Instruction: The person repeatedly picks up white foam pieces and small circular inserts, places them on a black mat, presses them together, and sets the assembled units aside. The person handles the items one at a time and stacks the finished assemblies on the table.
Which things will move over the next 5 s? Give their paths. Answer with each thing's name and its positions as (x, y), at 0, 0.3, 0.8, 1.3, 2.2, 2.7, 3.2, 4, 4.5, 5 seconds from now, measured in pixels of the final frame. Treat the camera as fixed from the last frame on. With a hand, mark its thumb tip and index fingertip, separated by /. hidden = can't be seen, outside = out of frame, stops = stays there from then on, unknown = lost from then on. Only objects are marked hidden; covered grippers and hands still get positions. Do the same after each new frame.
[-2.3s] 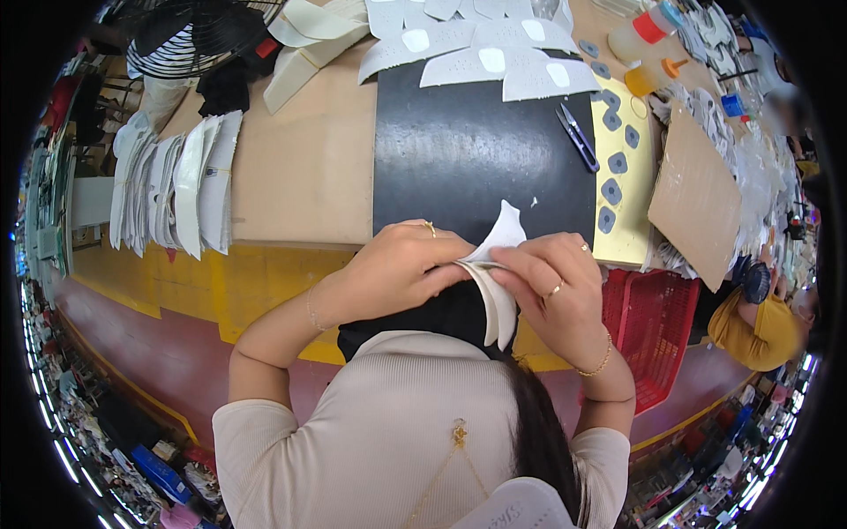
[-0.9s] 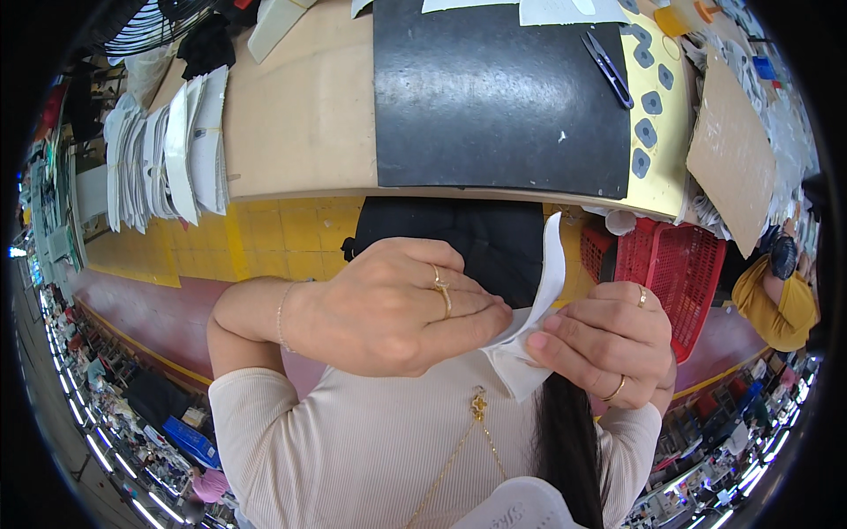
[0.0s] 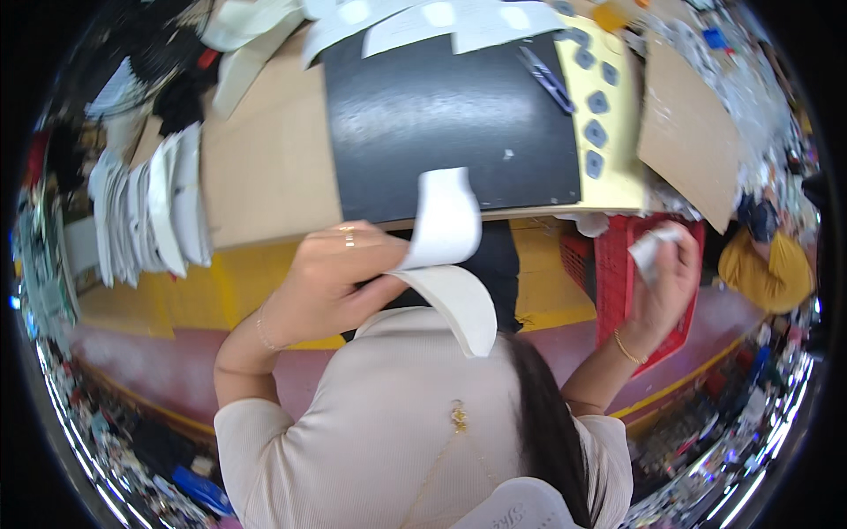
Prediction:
white curved foam piece with dark logo insert: (443, 227) (417, 216) (426, 159) (490, 197) (431, 164) (429, 166) (434, 172) (422, 175) (425, 175) (417, 176)
small white backing paper scrap: (650, 247) (595, 246) hidden hidden hidden hidden hidden hidden hidden hidden
left hand: (399, 275)/(415, 253) (406, 259)/(414, 237) (398, 220)/(467, 191) (447, 222)/(495, 184) (403, 167)/(414, 133) (386, 171)/(385, 142) (393, 167)/(393, 159) (392, 159)/(386, 151) (396, 155)/(389, 153) (387, 155)/(375, 140)
right hand: (665, 242)/(668, 227) (595, 245)/(598, 234) (598, 215)/(594, 209) (607, 222)/(605, 223) (517, 272)/(520, 274) (450, 206)/(435, 176) (438, 206)/(423, 169) (437, 212)/(419, 169) (440, 214)/(423, 170) (422, 223)/(412, 162)

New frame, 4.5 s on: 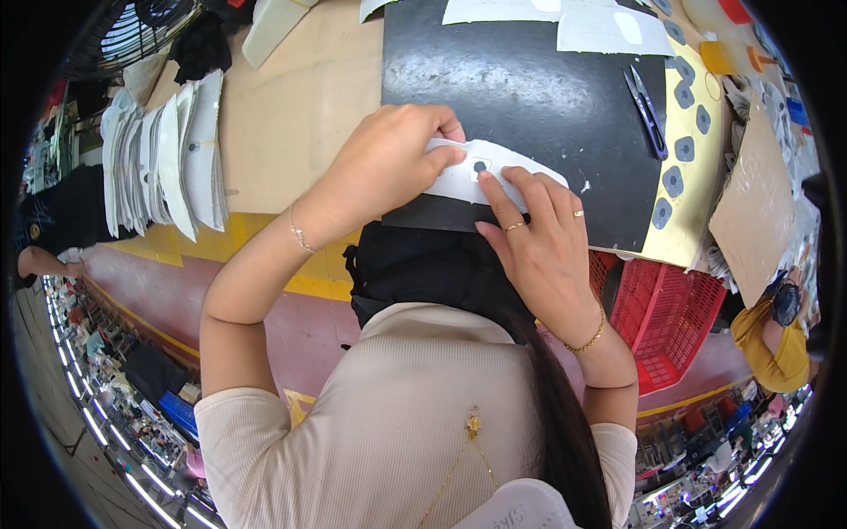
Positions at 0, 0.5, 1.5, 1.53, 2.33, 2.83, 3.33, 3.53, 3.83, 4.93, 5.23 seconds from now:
white curved foam piece with dark logo insert: (480, 171) (471, 170) (481, 173) (481, 173) (488, 181) (489, 160) (330, 128) (201, 162) (172, 164) stops
cream curved backing piece: hidden hidden hidden hidden (463, 227) (511, 295) (505, 351) (507, 303) (523, 220) (533, 168) (529, 176)
white curved foam piece with white patch: (613, 29) (613, 29) (613, 29) (613, 29) (613, 29) (613, 29) (613, 29) (613, 29) (613, 29) (613, 29) (631, 30)
left hand: (458, 151)/(449, 143) (447, 148)/(435, 126) (456, 240)/(451, 175) (447, 243)/(438, 180) (351, 214)/(371, 152) (470, 218)/(478, 181) (266, 113)/(282, 87) (161, 146)/(166, 130) (152, 119)/(142, 116) (572, 31)/(558, 4) (584, 30)/(577, 6)
right hand: (492, 227)/(486, 177) (470, 232)/(475, 164) (485, 244)/(500, 152) (485, 244)/(500, 152) (480, 234)/(479, 210) (453, 284)/(482, 218) (491, 340)/(487, 326) (514, 292)/(509, 280) (559, 220)/(565, 202) (577, 179)/(576, 162) (569, 181)/(571, 162)

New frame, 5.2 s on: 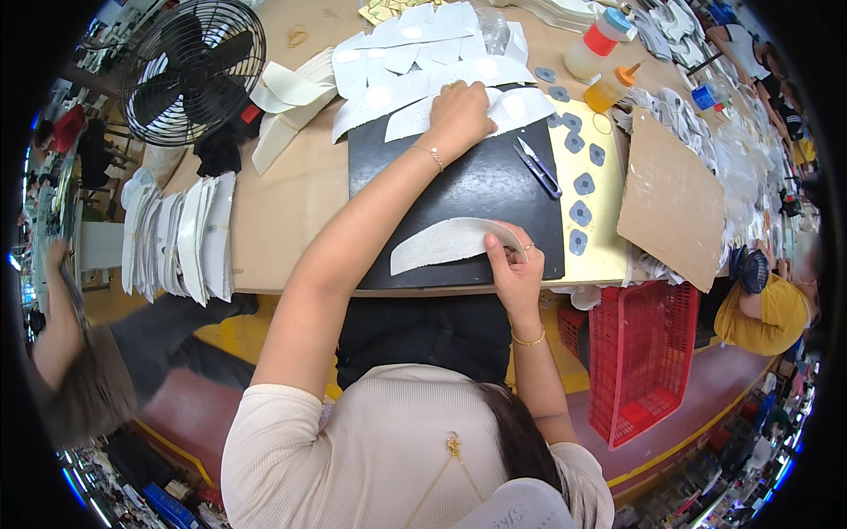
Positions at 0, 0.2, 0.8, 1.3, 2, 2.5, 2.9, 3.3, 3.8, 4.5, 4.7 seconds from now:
cream curved backing piece: (457, 241) (452, 242) (422, 342) (424, 259) (425, 254) (424, 254) (421, 255) (427, 254) (407, 257) (197, 234) (197, 234)
white curved foam piece with white patch: (517, 108) (525, 102) (428, 250) (416, 237) hidden hidden hidden hidden hidden hidden hidden
left hand: (487, 122)/(479, 104) (501, 96)/(510, 85) (392, 247)/(392, 233) (373, 266)/(375, 279) (378, 257)/(368, 272) (380, 256)/(368, 272) (348, 254)/(326, 255) (374, 260)/(346, 222) (358, 258)/(353, 256) (262, 169)/(267, 167) (270, 106)/(274, 117)
right hand: (486, 236)/(486, 223) (487, 236)/(485, 225) (461, 328)/(457, 320) (486, 263)/(491, 263) (487, 251)/(500, 258) (485, 250)/(499, 258) (477, 253)/(489, 226) (396, 297)/(395, 238) (486, 275)/(524, 221) (426, 248)/(430, 217) (418, 245)/(421, 220)

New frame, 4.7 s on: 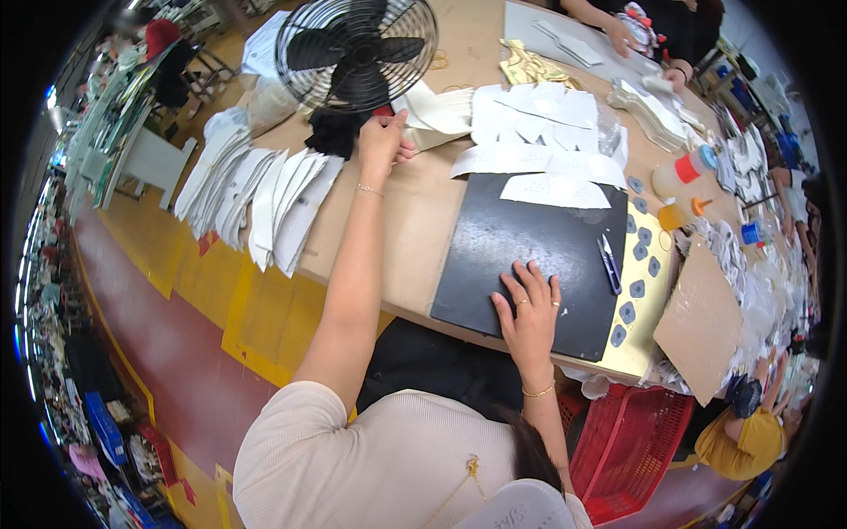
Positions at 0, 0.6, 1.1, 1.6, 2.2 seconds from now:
white curved foam piece with white patch: (556, 190) (556, 190) (556, 190) (566, 196) (504, 307)
cream curved backing piece: hidden (437, 234) (513, 307) (511, 307) (491, 347)
left hand: (406, 114)/(402, 125) (422, 226)/(420, 214) (497, 208)/(492, 199) (532, 201)/(527, 180) (456, 292)/(449, 278)
right hand: (496, 296)/(506, 276) (518, 283)/(520, 267) (551, 303)/(550, 297) (546, 309)/(544, 300) (538, 350)/(537, 341)

